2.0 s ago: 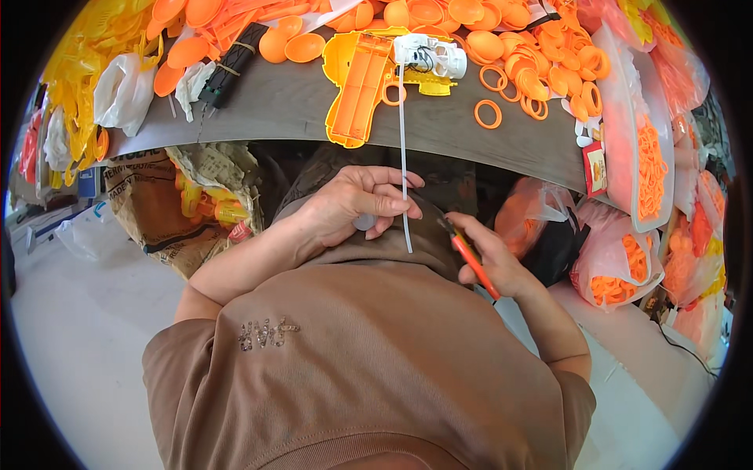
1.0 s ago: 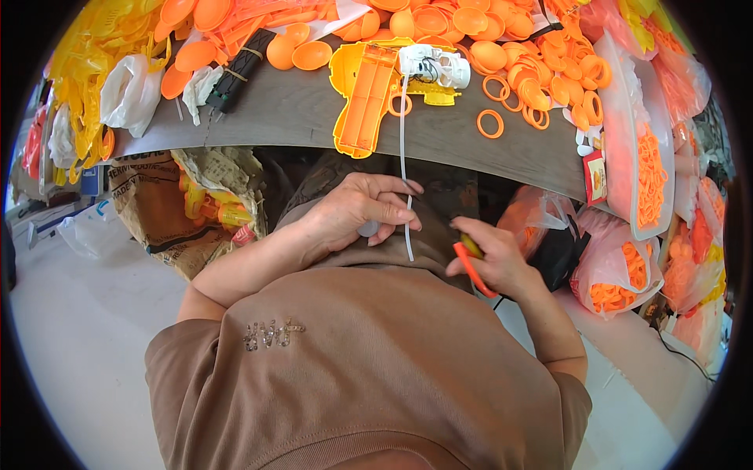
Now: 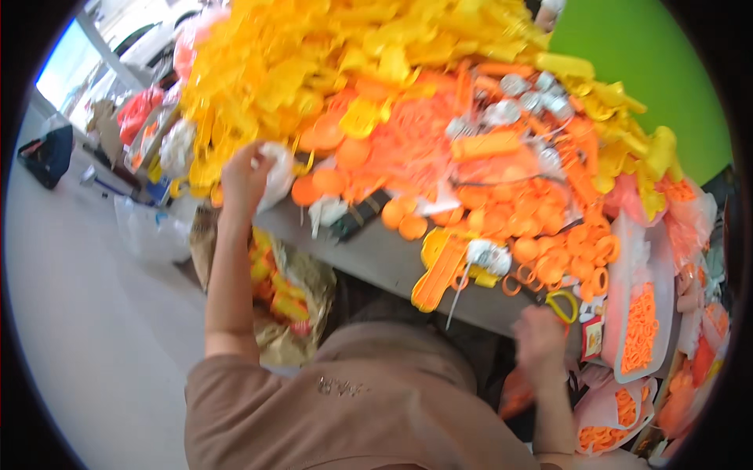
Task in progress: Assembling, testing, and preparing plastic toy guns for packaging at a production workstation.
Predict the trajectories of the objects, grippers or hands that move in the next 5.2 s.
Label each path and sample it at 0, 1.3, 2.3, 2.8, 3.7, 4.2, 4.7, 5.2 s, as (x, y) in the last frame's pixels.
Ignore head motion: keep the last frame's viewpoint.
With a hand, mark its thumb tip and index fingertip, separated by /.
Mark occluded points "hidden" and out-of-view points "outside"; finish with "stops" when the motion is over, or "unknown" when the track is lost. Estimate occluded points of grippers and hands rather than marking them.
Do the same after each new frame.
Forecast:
thin translucent plastic tube: (456, 296) hidden (470, 274) (459, 298) (497, 304) (499, 272) (492, 272) (490, 270)
round translucent plastic cap: hidden (472, 318) (489, 317) (497, 317) (523, 310) (520, 275) (516, 273) (513, 272)
left hand: (274, 158)/(269, 144) (474, 325)/(488, 297) (470, 331)/(482, 302) (454, 331)/(475, 309) (483, 310)/(486, 303) (494, 275)/(490, 273) (486, 274)/(484, 272) (482, 275)/(481, 272)
right hand: (515, 333)/(522, 316) (462, 326)/(478, 308) (452, 335)/(470, 322) (493, 327)/(499, 322) (523, 318)/(530, 293) (537, 286)/(520, 257) (532, 283)/(517, 254) (527, 281)/(515, 254)

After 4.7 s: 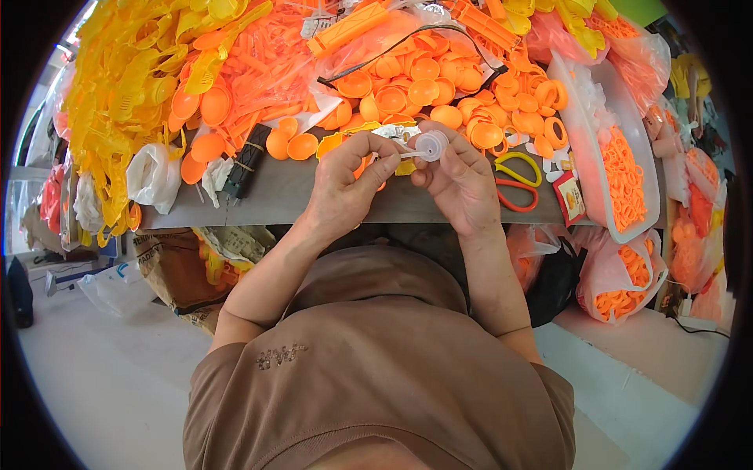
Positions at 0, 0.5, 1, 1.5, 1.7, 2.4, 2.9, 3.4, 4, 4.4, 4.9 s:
thin translucent plastic tube: (407, 155) (403, 155) (398, 151) (410, 168) hidden hidden hidden hidden hidden hidden (422, 175)
round translucent plastic cap: (431, 146) (426, 145) (423, 138) (424, 162) (419, 159) (406, 161) (405, 162) (401, 162) (401, 173) (400, 181) (403, 168)
left hand: (394, 161)/(392, 159) (390, 163)/(389, 160) (386, 159)/(385, 155) (402, 172)/(401, 169) (402, 168)/(400, 168) (394, 167)/(394, 167) (390, 173)/(392, 168) (388, 170)/(390, 165) (402, 184)/(404, 150) (402, 192)/(408, 158) (404, 173)/(409, 154)
right hand: (455, 150)/(424, 123) (447, 150)/(421, 124) (436, 148)/(419, 118) (421, 182)/(422, 149) (417, 180)/(422, 145) (404, 180)/(412, 150) (403, 181)/(412, 147) (396, 179)/(405, 150) (402, 177)/(412, 155) (407, 183)/(403, 179) (440, 182)/(443, 178)

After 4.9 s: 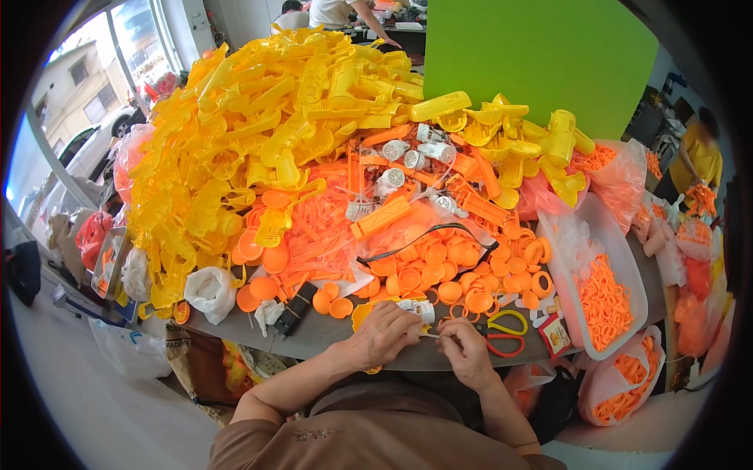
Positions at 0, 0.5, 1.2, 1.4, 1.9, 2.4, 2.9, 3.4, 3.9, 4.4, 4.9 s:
thin translucent plastic tube: (428, 336) (432, 333) (430, 335) (433, 333) (421, 329) (419, 328) (420, 328) (421, 335) (413, 341) (417, 346) (419, 345)
left hand: (415, 334)/(419, 322) (408, 337)/(415, 317) (413, 342)/(415, 317) (410, 339)/(413, 314) (403, 335)/(404, 315) (404, 337)/(402, 315) (403, 336)/(404, 315) (402, 339)/(407, 311) (403, 330)/(409, 314) (412, 335)/(421, 327) (412, 327)/(422, 320)
right hand: (442, 340)/(444, 337) (451, 338)/(450, 336) (445, 342)/(442, 327) (430, 354)/(430, 328) (416, 343)/(421, 320) (413, 332)/(414, 327) (420, 330)/(417, 326) (413, 327)/(410, 332) (439, 330)/(436, 323) (429, 336)/(433, 321) (426, 341)/(421, 327)

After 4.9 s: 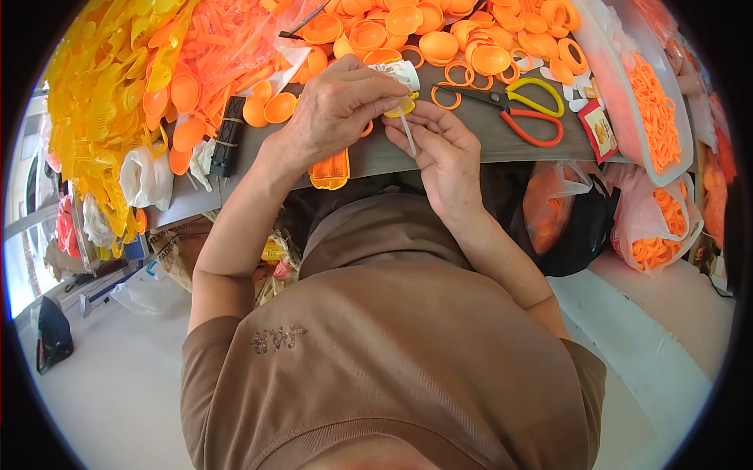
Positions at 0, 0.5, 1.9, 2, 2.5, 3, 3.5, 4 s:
left hand: (390, 105)/(402, 92) (388, 110)/(402, 95) (386, 126)/(354, 68) (384, 127)/(352, 70) (339, 127)/(313, 84) (310, 144)/(295, 115) (310, 146)/(294, 126) (311, 143)/(294, 126)
right hand: (418, 125)/(406, 105) (420, 122)/(402, 101) (408, 128)/(418, 91) (405, 129)/(416, 90) (675, 105)/(690, 91) unknown

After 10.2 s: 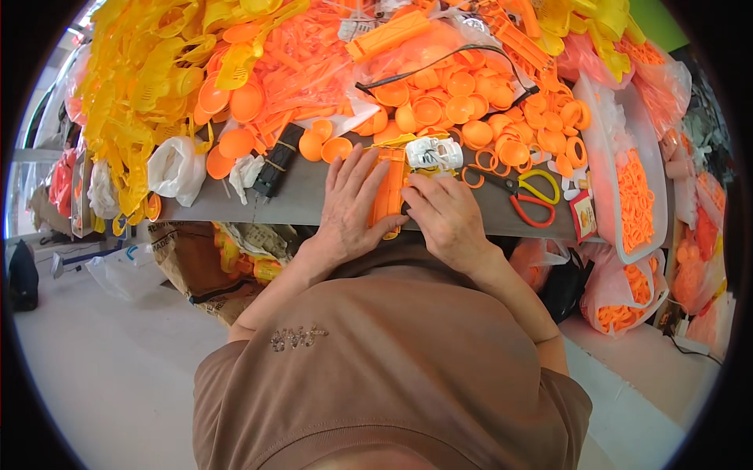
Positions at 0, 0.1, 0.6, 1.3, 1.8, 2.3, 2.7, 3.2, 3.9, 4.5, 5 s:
black battery holder with rubber band: (279, 160) (279, 160) (279, 160) (279, 160) (279, 160) (277, 159) (263, 151) (357, 100) (380, 108) (376, 120) (371, 127)
left hand: (400, 219)/(386, 162) (401, 220)/(386, 162) (409, 217)/(399, 157) (278, 163)/(258, 141) (286, 184)/(259, 158) (281, 179)/(264, 160) (272, 173)/(276, 135) (379, 114)/(370, 94) (400, 132)/(389, 111) (391, 151)/(384, 122) (383, 155)/(367, 130)
right hand: (419, 214)/(409, 190) (418, 218)/(406, 193) (429, 215)/(414, 188) (520, 178)/(520, 162) (491, 171)/(490, 158) (484, 172)/(483, 159) (401, 245)/(395, 214) (392, 250)/(385, 216) (393, 237)/(392, 216) (391, 234)/(389, 219) (384, 242)/(383, 223)

